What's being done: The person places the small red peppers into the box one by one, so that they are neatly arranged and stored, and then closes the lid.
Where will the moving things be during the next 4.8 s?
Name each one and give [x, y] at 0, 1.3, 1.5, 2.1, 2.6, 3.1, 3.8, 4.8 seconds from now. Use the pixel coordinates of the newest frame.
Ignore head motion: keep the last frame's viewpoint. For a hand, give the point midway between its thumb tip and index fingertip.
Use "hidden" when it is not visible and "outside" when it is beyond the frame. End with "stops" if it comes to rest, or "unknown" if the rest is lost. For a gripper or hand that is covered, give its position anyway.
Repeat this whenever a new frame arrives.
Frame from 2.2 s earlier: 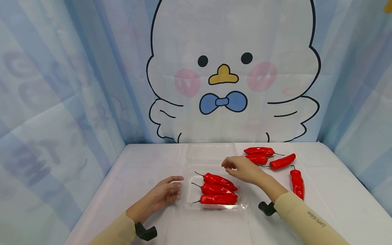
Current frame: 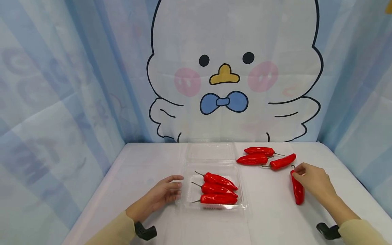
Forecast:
small red pepper: [298, 186] [300, 188] [303, 189] [303, 187] [305, 189] [302, 187] [295, 184] [280, 180]
right hand: [296, 173] [299, 178] [300, 180] [299, 185] [300, 182] [296, 179] [288, 176] [274, 173]

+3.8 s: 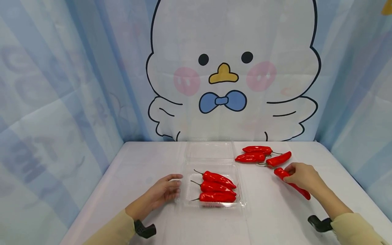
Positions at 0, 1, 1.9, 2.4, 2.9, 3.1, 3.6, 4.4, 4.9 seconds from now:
small red pepper: [292, 182] [278, 179] [255, 177] [236, 179] [223, 186] [221, 189] [220, 196] stops
right hand: [286, 175] [272, 172] [249, 172] [231, 175] [219, 182] [217, 185] [216, 191] [219, 187] [220, 183]

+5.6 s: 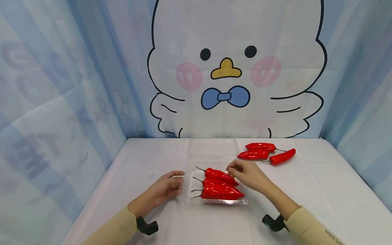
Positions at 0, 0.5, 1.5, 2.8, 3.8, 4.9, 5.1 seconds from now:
small red pepper: [282, 157] [282, 157] [282, 157] [283, 161] [286, 167] [279, 170] [275, 169]
right hand: [230, 171] [236, 166] [260, 157] [281, 157] [281, 163] [272, 163] [268, 162]

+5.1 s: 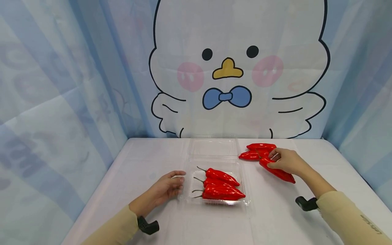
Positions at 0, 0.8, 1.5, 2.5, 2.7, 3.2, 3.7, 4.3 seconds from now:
small red pepper: [277, 170] [259, 169] [245, 169] [228, 175] [227, 176] [223, 180] stops
right hand: [270, 163] [251, 163] [238, 162] [222, 167] [220, 169] [218, 172] [218, 172] [220, 170]

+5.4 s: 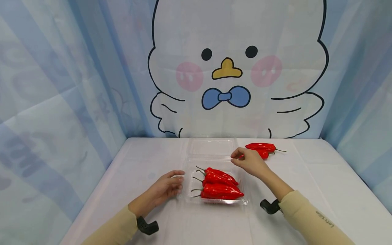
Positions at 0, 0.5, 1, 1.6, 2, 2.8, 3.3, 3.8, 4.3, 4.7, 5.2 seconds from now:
small red pepper: [255, 154] [255, 154] [255, 154] [253, 155] [254, 155] [255, 153] [257, 151] [260, 148] [265, 153] [264, 154] [259, 156]
right hand: [233, 159] [241, 156] [250, 152] [258, 152] [260, 153] [263, 156] [265, 151] [269, 144] [269, 141] [266, 140] [261, 141]

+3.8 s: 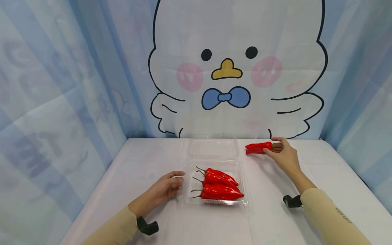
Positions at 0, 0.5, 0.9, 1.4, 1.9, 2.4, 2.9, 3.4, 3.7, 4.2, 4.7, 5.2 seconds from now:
small red pepper: [260, 148] [265, 153] [264, 155] [259, 156] [252, 156] [243, 158] [235, 159] [228, 163] [226, 168] [224, 173] stops
right hand: [269, 144] [269, 141] [266, 141] [261, 141] [252, 141] [242, 144] [232, 146] [224, 150] [220, 155] [218, 161] [218, 165] [221, 164]

